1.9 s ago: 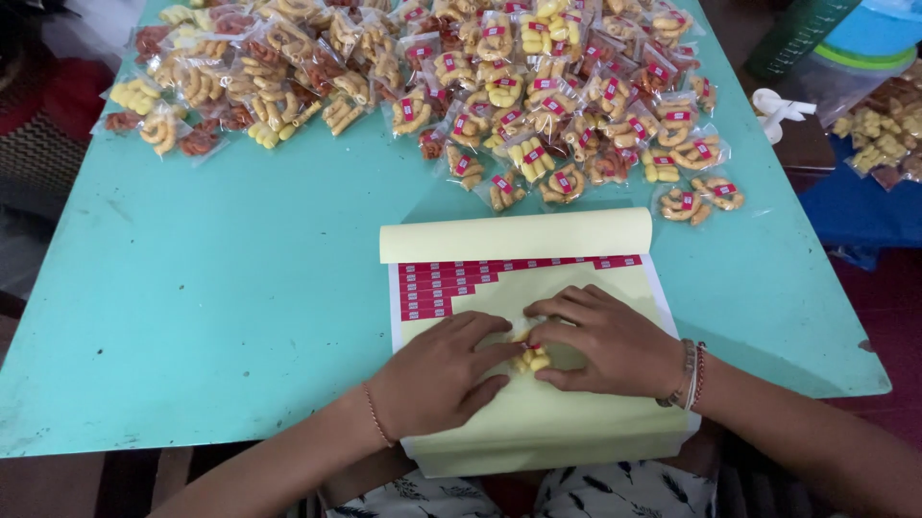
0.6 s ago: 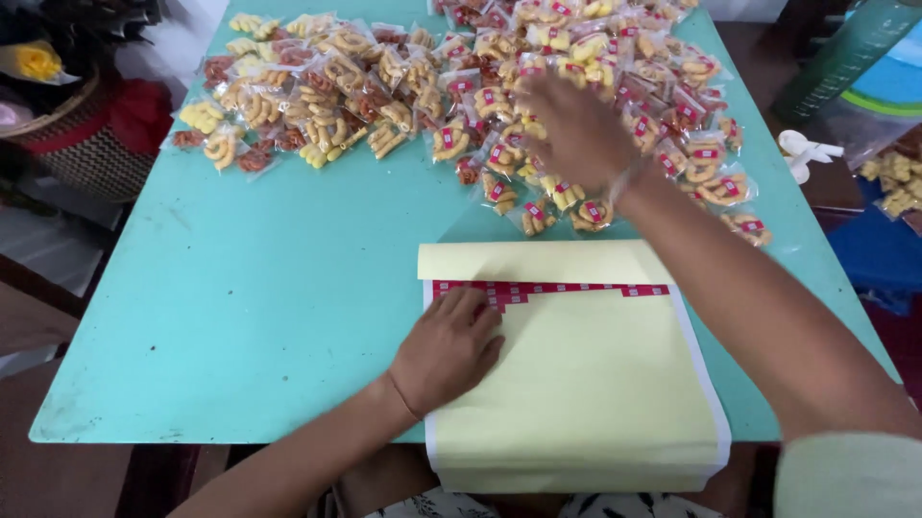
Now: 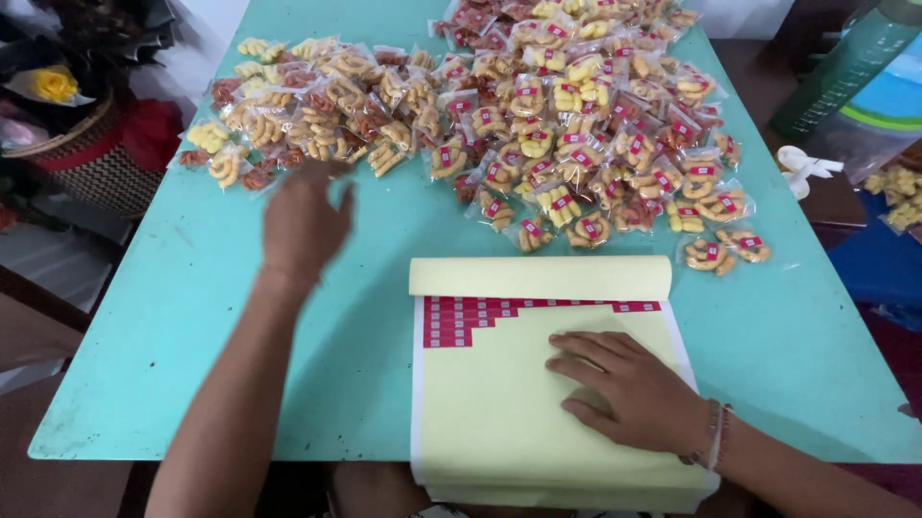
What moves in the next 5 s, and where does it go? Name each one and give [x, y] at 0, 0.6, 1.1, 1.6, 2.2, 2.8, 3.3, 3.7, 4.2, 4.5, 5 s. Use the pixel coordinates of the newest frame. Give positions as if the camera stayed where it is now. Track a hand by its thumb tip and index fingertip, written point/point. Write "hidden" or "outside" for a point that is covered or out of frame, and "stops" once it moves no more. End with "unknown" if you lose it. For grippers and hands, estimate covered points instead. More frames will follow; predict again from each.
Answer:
packet of curled orange snacks: [326, 141] [312, 132] [493, 291] [557, 375] stops
left hand: [349, 184]/[352, 167] [314, 172]/[326, 154] [469, 306]/[475, 295] [524, 366]/[546, 346] [509, 313]/[511, 330] [519, 317]/[508, 313] [525, 316]/[512, 311] [518, 310]/[512, 305] [525, 318]/[514, 307] [520, 315]/[517, 308] [517, 321]/[519, 309]
right hand: [565, 403]/[550, 368] [577, 381]/[566, 350] [584, 363]/[578, 353] [590, 361]/[564, 344] [597, 365]/[565, 351] [590, 375]/[566, 355] stops

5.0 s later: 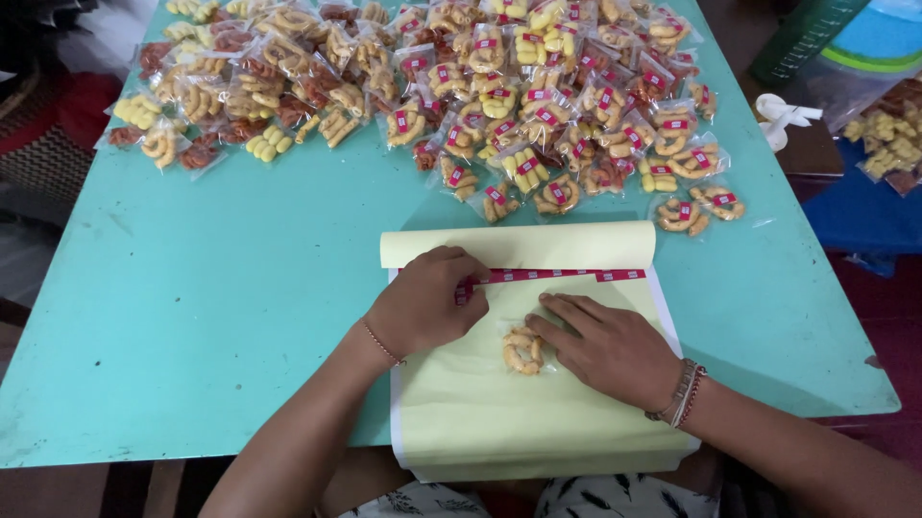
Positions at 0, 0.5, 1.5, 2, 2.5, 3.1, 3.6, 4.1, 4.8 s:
small red sticker: [464, 294] [477, 301] [531, 333] [530, 336] [528, 335] [530, 333] [532, 329] [531, 334] [524, 346]
left hand: [480, 294]/[483, 281] [504, 306]/[521, 283] [528, 342]/[537, 304] [523, 349]/[539, 308] [522, 350]/[539, 309] [524, 341]/[538, 311] [526, 339]/[537, 309] [532, 363]/[531, 304] [514, 381]/[525, 321]
right hand: [561, 344]/[534, 323] [565, 335]/[541, 312] [547, 337]/[538, 330] [553, 335]/[548, 340] [548, 337]/[547, 338] [547, 340]/[541, 326] [549, 343]/[553, 314] [547, 340]/[551, 323] [542, 349]/[534, 350]

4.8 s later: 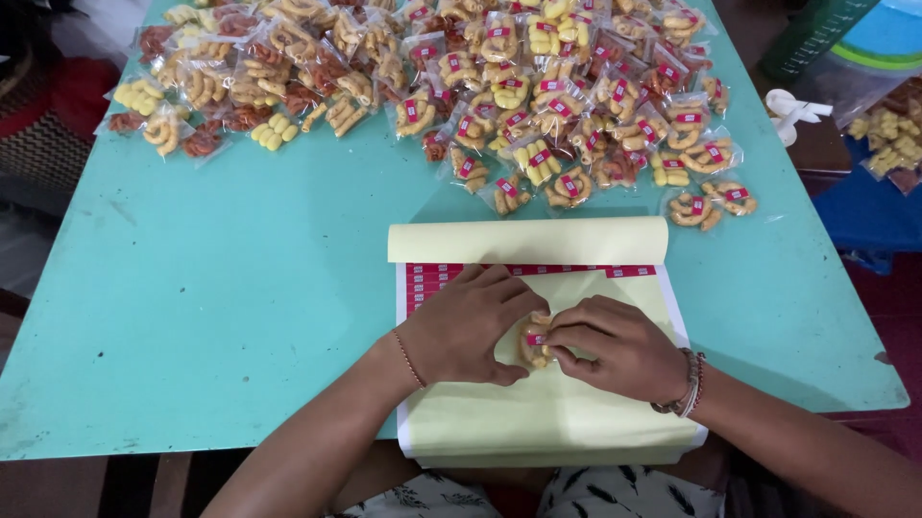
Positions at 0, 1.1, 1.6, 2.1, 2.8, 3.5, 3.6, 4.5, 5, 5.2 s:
packet of curled orange snacks: [537, 341] [538, 330] [538, 328] [538, 327] [535, 326] [523, 316] [524, 314] [543, 313] stops
small red sticker: [536, 340] [543, 325] [541, 325] [546, 325] [537, 325] [529, 320] [531, 320] [548, 327] stops
left hand: [525, 375]/[537, 315] [520, 358]/[534, 312] [517, 358]/[543, 318] [515, 359]/[542, 322] [527, 335]/[531, 309] [523, 329]/[533, 295] [522, 327]/[533, 294] [533, 329]/[547, 300] [535, 326]/[546, 293] [541, 336]/[545, 288]
right hand: [554, 343]/[547, 344] [561, 329]/[556, 332] [563, 328]/[558, 331] [562, 328]/[557, 332] [558, 337]/[549, 334] [559, 346]/[543, 331] [558, 345]/[545, 330] [556, 332]/[553, 292] [559, 325]/[549, 289] [559, 323]/[548, 284]

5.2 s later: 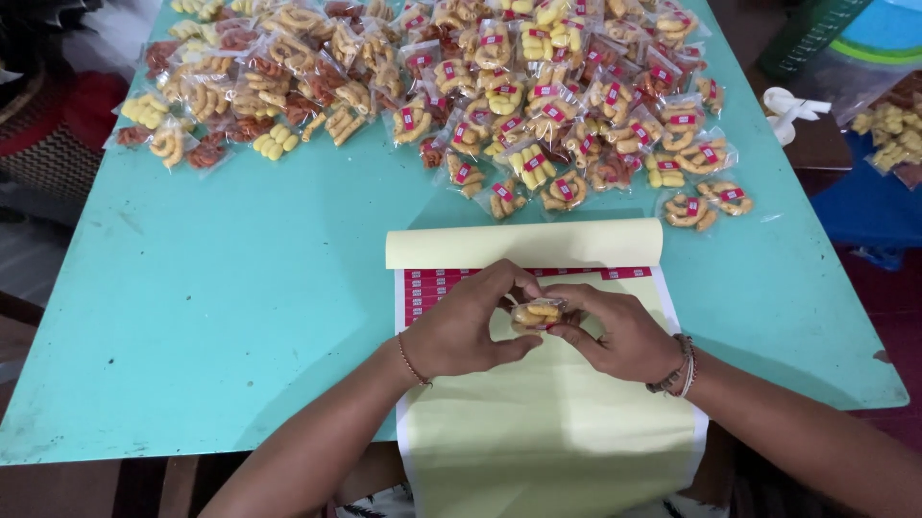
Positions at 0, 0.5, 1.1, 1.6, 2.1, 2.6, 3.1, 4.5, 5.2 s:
packet of curled orange snacks: [537, 314] [547, 315] [550, 300] [570, 262] [566, 260] [573, 252] [588, 238] hidden hidden
yellow snack packet: [275, 141] [275, 141] [275, 141] [275, 141] [273, 146] [286, 146] [472, 294] [467, 262] [460, 265]
yellow backing sheet of red stickers: [539, 347] [539, 347] [539, 347] [539, 347] [539, 347] [539, 347] [539, 347] [526, 336] [524, 333]
small red sticker: [549, 328] hidden hidden [573, 258] [572, 258] [578, 250] [594, 235] hidden hidden
left hand: [535, 339]/[538, 292] [543, 330]/[545, 301] [523, 322]/[549, 284] [370, 182]/[367, 150] [292, 178]/[268, 169] [303, 173]/[255, 144] [480, 320]/[493, 277] [471, 283]/[482, 241] [464, 282]/[474, 251]
right hand: [555, 326]/[543, 288] [554, 329]/[551, 304] [557, 311]/[556, 292] [588, 265]/[581, 248] [582, 261]/[578, 246] [584, 254]/[583, 247] [602, 238]/[603, 236] [531, 172]/[521, 161] [522, 271]/[520, 258]

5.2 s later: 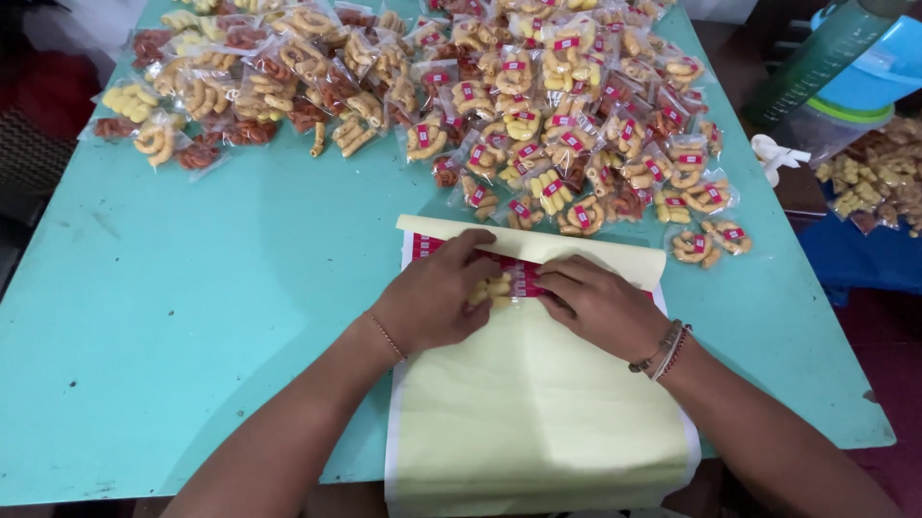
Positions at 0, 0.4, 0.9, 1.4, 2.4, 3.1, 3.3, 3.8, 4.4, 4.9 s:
yellow snack packet: [493, 291] [495, 315] [503, 342] stops
left hand: [484, 306]/[494, 275] [508, 331]/[503, 299] [512, 304]/[510, 292] [523, 310]/[513, 300] [516, 314]/[501, 308] [516, 314]/[502, 311] [519, 317]/[505, 311] [514, 323]/[503, 316] [515, 320]/[509, 315] [505, 321]/[510, 314]
right hand: [541, 297]/[538, 283] [569, 306]/[565, 292] [567, 313]/[557, 296] [564, 322]/[560, 313] [562, 325]/[552, 314] [563, 327]/[552, 314] [562, 328]/[553, 315] [561, 328]/[554, 314] [558, 327]/[560, 318] [557, 330]/[559, 320]

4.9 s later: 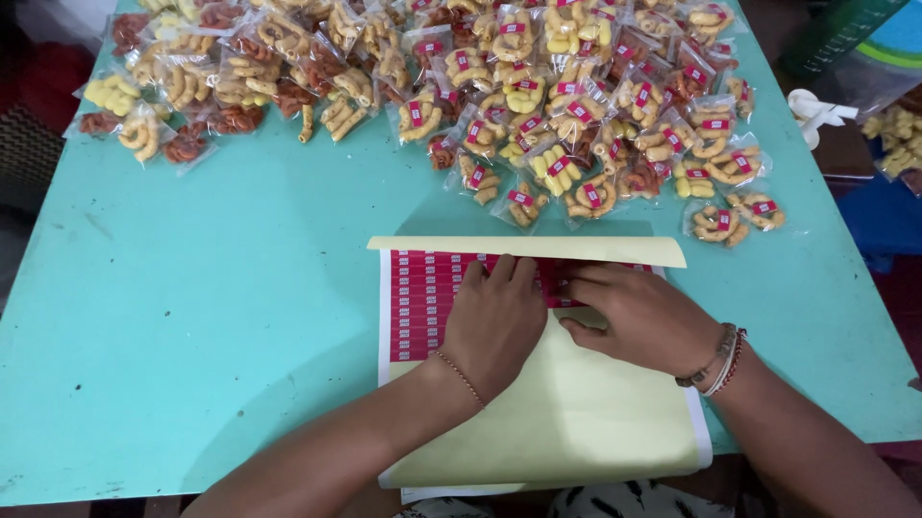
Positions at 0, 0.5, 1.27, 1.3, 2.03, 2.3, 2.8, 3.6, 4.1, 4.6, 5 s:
yellow snack packet: [497, 347] [497, 347] [497, 330] [498, 329] [492, 324] [491, 325] [489, 326] [495, 331] [514, 340] [519, 346] [533, 329]
small red sticker: hidden hidden hidden hidden hidden hidden hidden [540, 284] [541, 282] [548, 282] [541, 323]
left hand: [510, 311]/[514, 303] [512, 301]/[505, 288] [498, 359]/[496, 303] [498, 359]/[495, 303] [492, 357]/[495, 300] [492, 357]/[495, 300] [491, 357]/[494, 300] [488, 359]/[497, 300] [536, 383]/[503, 307] [498, 385]/[502, 313] [515, 369]/[506, 299]
right hand: [564, 320]/[567, 309] [558, 313]/[553, 297] [547, 306]/[545, 311] [548, 305]/[546, 311] [554, 304]/[542, 305] [545, 304]/[543, 308] [541, 300]/[536, 295] [551, 293]/[569, 301] [554, 297]/[560, 287] [557, 292]/[566, 284] [565, 326]/[577, 335]

